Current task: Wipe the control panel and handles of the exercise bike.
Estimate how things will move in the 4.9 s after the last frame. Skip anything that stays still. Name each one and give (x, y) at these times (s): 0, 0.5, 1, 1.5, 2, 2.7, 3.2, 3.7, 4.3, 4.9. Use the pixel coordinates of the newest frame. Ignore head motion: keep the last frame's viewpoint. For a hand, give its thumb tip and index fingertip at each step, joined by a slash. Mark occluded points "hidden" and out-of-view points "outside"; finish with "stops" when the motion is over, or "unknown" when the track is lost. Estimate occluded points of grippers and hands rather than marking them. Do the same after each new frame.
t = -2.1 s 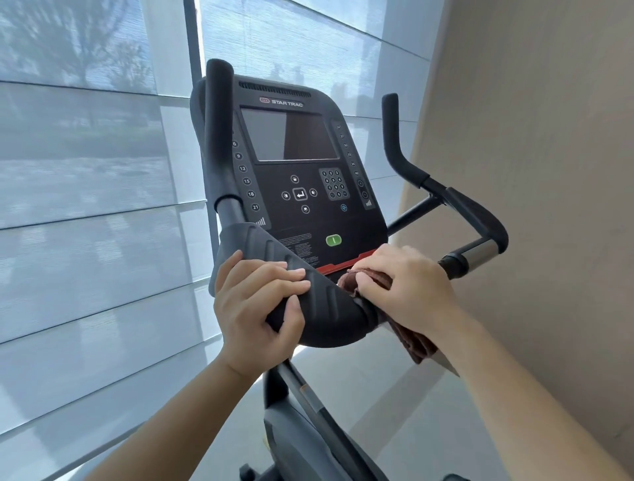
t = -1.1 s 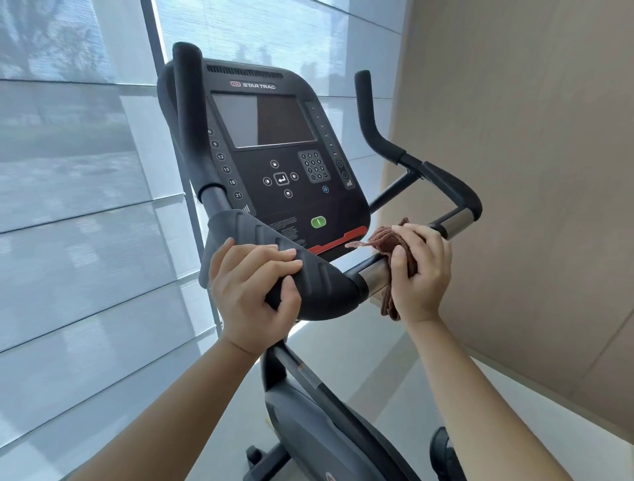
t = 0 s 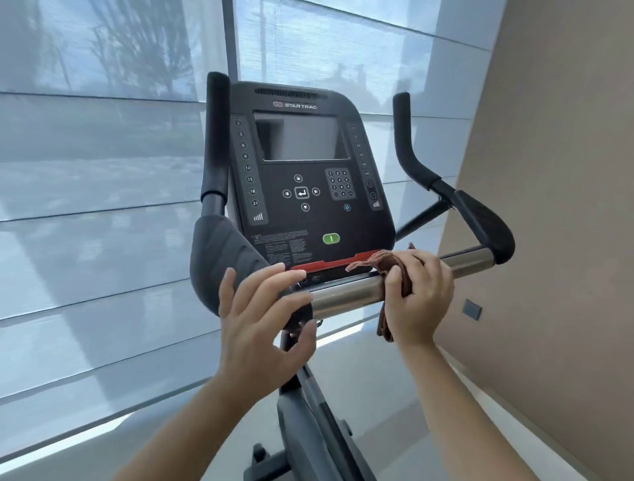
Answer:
brown cleaning cloth: (388, 270) (385, 272) (392, 270) (399, 269) (427, 267) (446, 263) (448, 264) (441, 267) (433, 264) (435, 280)
left hand: (310, 306)/(305, 298) (364, 282)/(354, 289) (372, 287)/(359, 289) (369, 287)/(357, 289) (368, 284)/(357, 289) (372, 285)/(362, 292) (368, 285)/(360, 292) (369, 284)/(359, 291) (368, 285)/(358, 294) (366, 298)/(357, 291)
right hand: (400, 262)/(394, 252) (391, 262)/(382, 251) (400, 266)/(394, 252) (407, 262)/(401, 251) (426, 259)/(422, 246) (446, 252)/(446, 239) (453, 261)/(456, 245) (447, 264)/(452, 246) (434, 258)/(433, 243) (427, 273)/(438, 251)

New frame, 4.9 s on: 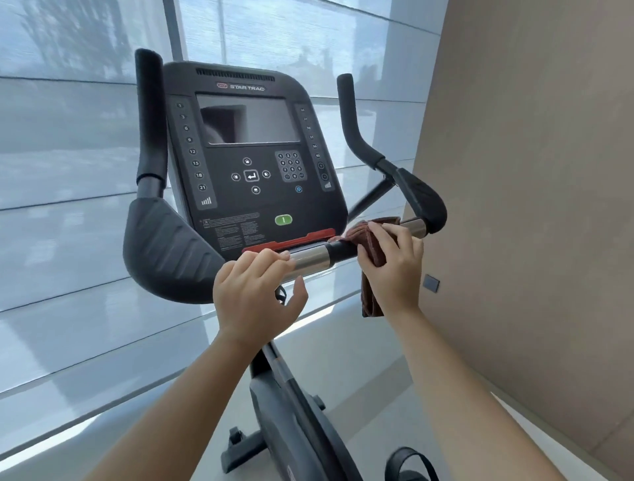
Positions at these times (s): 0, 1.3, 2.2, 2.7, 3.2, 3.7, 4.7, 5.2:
brown cleaning cloth: (369, 250) outside hidden outside outside (606, 252) (421, 202) (432, 203)
left hand: (298, 267)/(292, 263) outside unknown
right hand: (362, 244)/(371, 223) outside unknown

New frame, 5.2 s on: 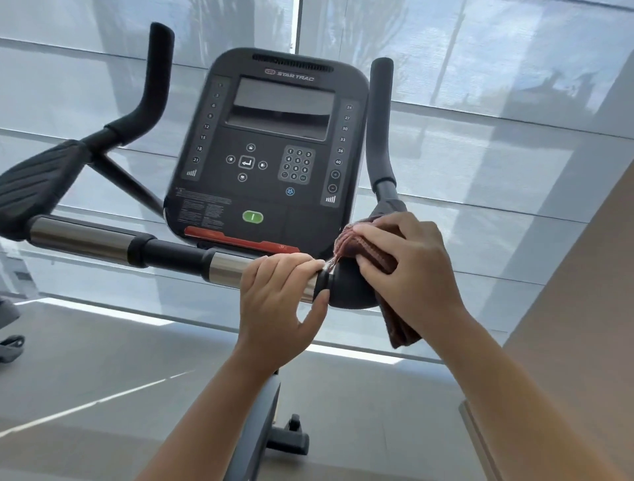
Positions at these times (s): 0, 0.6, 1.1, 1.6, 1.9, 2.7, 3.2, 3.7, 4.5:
brown cleaning cloth: (372, 258) (374, 262) (379, 237) (364, 223) (353, 254) (395, 223) (413, 211) (412, 215) (410, 196)
left hand: (322, 279)/(317, 264) (326, 284)/(316, 270) (326, 286)/(317, 271) (327, 284)/(318, 268) (327, 287)/(316, 270) (336, 292)/(315, 273) (378, 295)/(349, 265) (378, 293)/(348, 265) (403, 239)/(390, 199)
right hand: (362, 248)/(355, 223) (357, 256)/(345, 228) (359, 236)/(361, 192) (363, 202)/(359, 181) (345, 241)/(336, 208) (386, 197)/(370, 174) (405, 201)/(394, 174) (403, 209)/(397, 179) (401, 189)/(399, 160)

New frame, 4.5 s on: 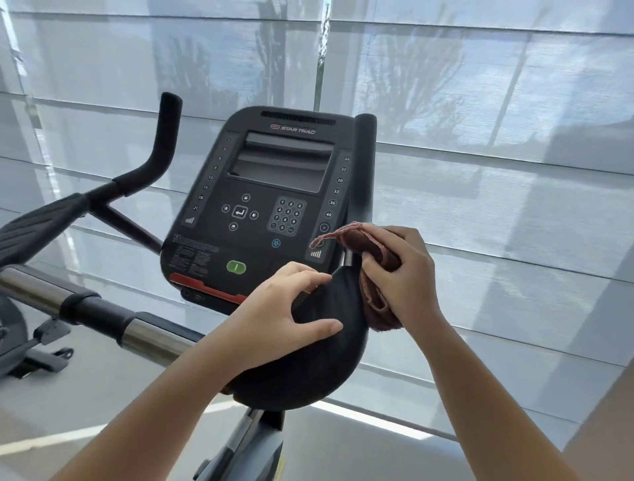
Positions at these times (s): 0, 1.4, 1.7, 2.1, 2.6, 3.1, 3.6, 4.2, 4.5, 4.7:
brown cleaning cloth: (374, 263) (371, 210) (357, 151) (357, 152) (358, 131) (361, 139) (357, 141) (345, 153) (343, 189) (348, 157)
left hand: (342, 321)/(338, 269) (360, 280)/(368, 262) (362, 280)/(370, 261) (397, 318)/(380, 269) (380, 335)/(370, 312) (383, 339)/(373, 301) (362, 341)/(363, 293) (338, 336)/(341, 293) (335, 327)/(337, 281) (335, 323)/(338, 277)
right hand: (366, 254)/(361, 223) (365, 210)/(361, 184) (356, 151)/(353, 124) (353, 154)/(349, 130) (356, 130)/(354, 104) (358, 139)/(357, 112) (356, 140)/(353, 117) (343, 152)/(338, 133) (335, 189)/(332, 181) (343, 160)/(340, 146)

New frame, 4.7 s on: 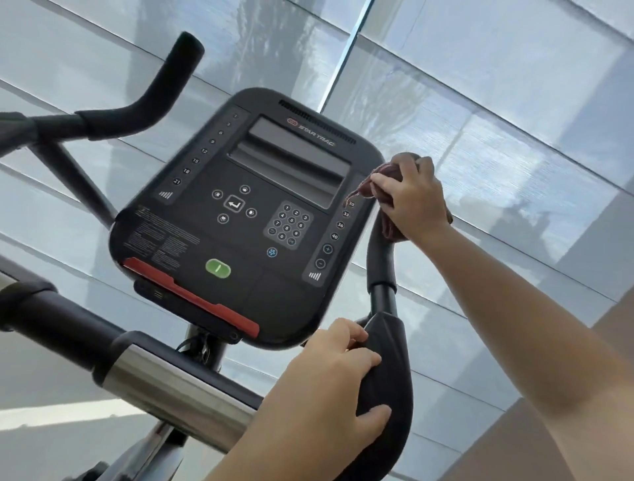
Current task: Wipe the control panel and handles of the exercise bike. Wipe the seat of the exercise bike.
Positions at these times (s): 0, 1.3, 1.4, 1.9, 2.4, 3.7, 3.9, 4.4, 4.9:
brown cleaning cloth: (386, 190) (426, 350) (430, 358) outside outside hidden hidden hidden hidden
left hand: (403, 394)/(399, 334) (382, 413)/(377, 362) (370, 432)/(366, 379) outside outside unknown
right hand: (382, 192)/(380, 177) (391, 311)/(387, 291) (396, 316)/(392, 296) (389, 424)/(391, 379) outside/(382, 479) unknown

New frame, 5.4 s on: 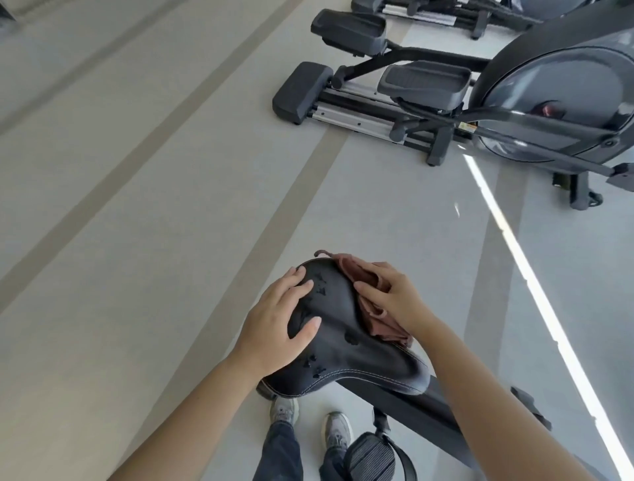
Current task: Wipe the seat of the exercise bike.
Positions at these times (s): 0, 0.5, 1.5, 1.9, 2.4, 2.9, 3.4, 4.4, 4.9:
brown cleaning cloth: (372, 301) (373, 305) (384, 327) (394, 355) (373, 343) (385, 346) (392, 365) (395, 382) (355, 378)
left hand: (319, 314)/(312, 282) (312, 310)/(310, 285) (309, 311)/(312, 283) (309, 312)/(312, 284) (312, 315)/(312, 282) (313, 304)/(331, 279) (333, 303)/(352, 305) (315, 295)/(346, 310) (315, 297)/(345, 310)
right hand: (354, 287)/(347, 259) (354, 289)/(349, 263) (359, 303)/(357, 286) (393, 337)/(407, 321) (372, 334)/(383, 327) (383, 337)/(402, 329) (406, 346)/(433, 346) (427, 368)/(450, 375) (375, 363)/(408, 386)

